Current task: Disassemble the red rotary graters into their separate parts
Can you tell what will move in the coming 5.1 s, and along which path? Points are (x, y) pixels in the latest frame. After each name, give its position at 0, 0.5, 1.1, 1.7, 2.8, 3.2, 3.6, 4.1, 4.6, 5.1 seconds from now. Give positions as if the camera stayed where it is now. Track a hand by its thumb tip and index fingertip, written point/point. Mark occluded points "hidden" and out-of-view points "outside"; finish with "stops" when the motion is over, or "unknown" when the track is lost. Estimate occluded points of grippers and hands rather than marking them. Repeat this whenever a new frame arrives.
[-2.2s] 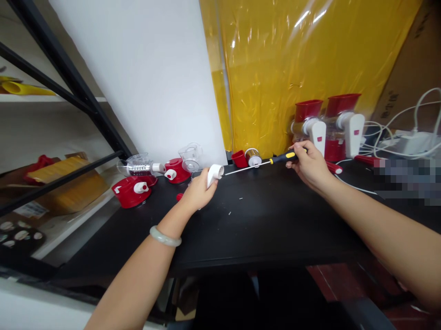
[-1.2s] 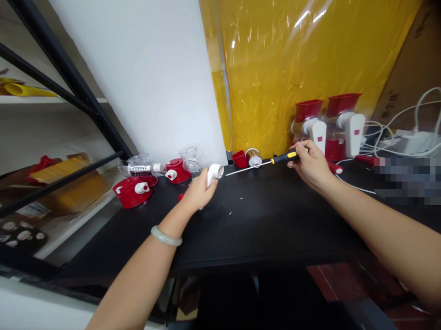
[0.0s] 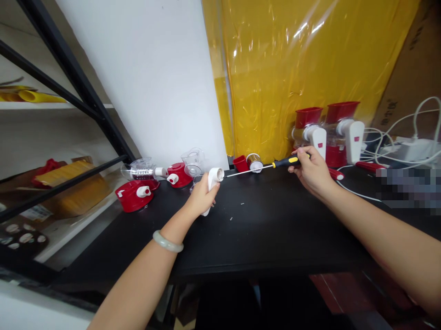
black and yellow screwdriver: (274, 164) (272, 164) (268, 165) (266, 165) (264, 166) (264, 166) (264, 166) (266, 170) (269, 167) (269, 167)
left hand: (220, 185)/(216, 179) (219, 184)/(215, 178) (216, 182)/(212, 176) (215, 182)/(211, 177) (212, 180)/(208, 178) (212, 179)/(207, 177) (213, 179)/(207, 177) (214, 180)/(210, 175) (215, 182)/(211, 176) (216, 183)/(212, 176)
right hand: (296, 148)/(297, 154) (294, 151)/(297, 151) (295, 151)/(293, 157) (290, 160)/(293, 153) (286, 157)/(286, 159) (285, 159)/(285, 158) (283, 165)/(286, 157) (283, 156)/(282, 164) (287, 153)/(286, 160) (287, 152)/(287, 160)

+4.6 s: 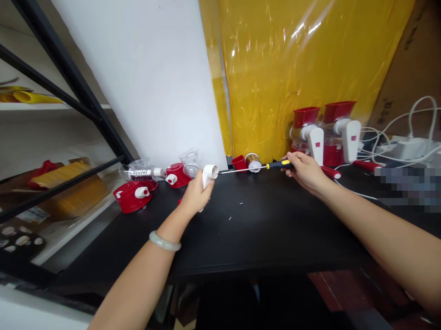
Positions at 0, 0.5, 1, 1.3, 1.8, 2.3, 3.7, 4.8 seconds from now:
white plastic crank handle: (207, 180) (208, 179) (214, 180) (217, 182) (224, 192) (209, 181) stops
black and yellow screwdriver: (267, 166) (268, 166) (271, 170) (271, 172) (277, 177) (279, 161) (278, 166) (277, 166)
small silver screw: hidden hidden (225, 188) (225, 191) (232, 206) (229, 210) stops
left hand: (214, 182)/(210, 176) (214, 183)/(211, 176) (226, 193)/(218, 175) (227, 195)/(222, 177) (232, 207)/(230, 189) (218, 181)/(213, 173) (220, 183)/(216, 174) (220, 183)/(212, 173)
right hand: (285, 152)/(284, 160) (286, 151)/(285, 159) (286, 154)/(287, 160) (285, 156)/(286, 161) (290, 157)/(290, 161) (311, 146)/(303, 153) (314, 148)/(305, 155) (311, 150)/(306, 155)

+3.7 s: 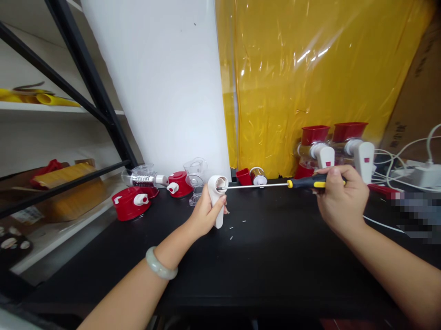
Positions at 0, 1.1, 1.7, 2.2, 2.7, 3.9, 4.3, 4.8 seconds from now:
white plastic crank handle: (217, 197) (215, 194) (205, 184) (202, 182) (206, 184) (207, 197) stops
black and yellow screwdriver: (288, 184) (287, 185) (279, 184) (264, 182) (266, 183) (269, 182) stops
left hand: (225, 197)/(221, 187) (224, 197)/(216, 186) (214, 192)/(197, 170) (207, 189)/(198, 169) (211, 192)/(205, 175) (215, 199)/(213, 184) (217, 200)/(215, 186) (216, 201)/(215, 187)
right hand: (330, 168)/(319, 175) (327, 171)/(320, 175) (331, 168)/(310, 190) (291, 185)/(293, 182) (308, 168)/(293, 188) (295, 181)/(291, 179) (308, 167)/(293, 179) (299, 179)/(297, 169)

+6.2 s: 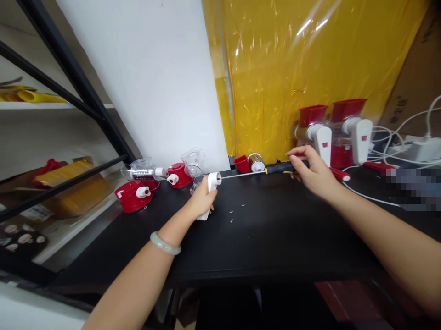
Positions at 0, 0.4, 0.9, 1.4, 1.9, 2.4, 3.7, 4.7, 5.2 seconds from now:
right hand: (289, 159)/(288, 158) (298, 152)/(290, 158) (298, 151)/(290, 161) (297, 152)/(289, 161) (297, 150)/(289, 162) (292, 155)/(290, 162) stops

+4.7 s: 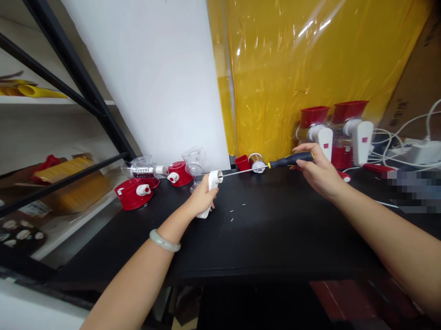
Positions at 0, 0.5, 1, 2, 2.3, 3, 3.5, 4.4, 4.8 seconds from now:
white plastic crank handle: (211, 188) (213, 189) (212, 189) (214, 189) (213, 190) (210, 186) (206, 182) (202, 179) (202, 179)
black and yellow screwdriver: (269, 165) (271, 166) (271, 166) (272, 165) (272, 168) (270, 164) (265, 167) (260, 168) (260, 168)
left hand: (218, 190)/(217, 177) (219, 190)/(217, 178) (218, 190)/(217, 177) (220, 191)/(219, 178) (220, 191)/(218, 178) (218, 186)/(214, 172) (215, 181)/(210, 171) (211, 178)/(205, 168) (210, 177)/(203, 169)
right hand: (295, 160)/(296, 153) (296, 158)/(294, 151) (296, 159)/(295, 151) (298, 155)/(296, 151) (303, 150)/(293, 158) (294, 155)/(290, 153) (300, 151)/(284, 160) (289, 161)/(283, 162) (285, 166)/(279, 161)

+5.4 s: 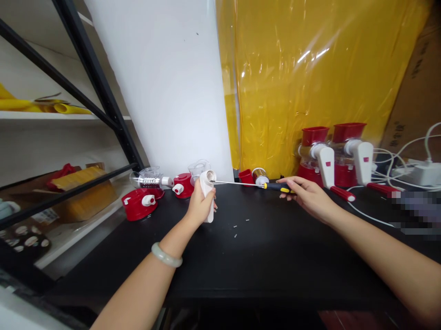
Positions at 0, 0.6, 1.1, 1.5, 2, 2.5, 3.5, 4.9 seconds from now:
white plastic crank handle: (207, 191) (209, 192) (209, 192) (202, 186) (208, 188) (210, 190) (222, 196) (227, 198)
black and yellow screwdriver: (264, 185) (268, 183) (269, 182) (273, 183) (274, 185) (274, 187) (281, 188) (288, 198)
small silver screw: hidden hidden (217, 178) (219, 184) (223, 190) (223, 195) (246, 225) hidden
left hand: (216, 189)/(210, 180) (217, 191)/(211, 180) (218, 190)/(211, 180) (216, 185)/(203, 178) (223, 195)/(211, 179) (223, 197)/(215, 181) (231, 203)/(228, 190) (236, 208)/(229, 193)
right hand: (286, 182)/(278, 183) (289, 180)/(282, 180) (291, 178)/(284, 179) (291, 176)/(289, 178) (290, 177)/(288, 180) (290, 178)/(288, 181) (296, 181)/(294, 183) (237, 195)/(240, 204)

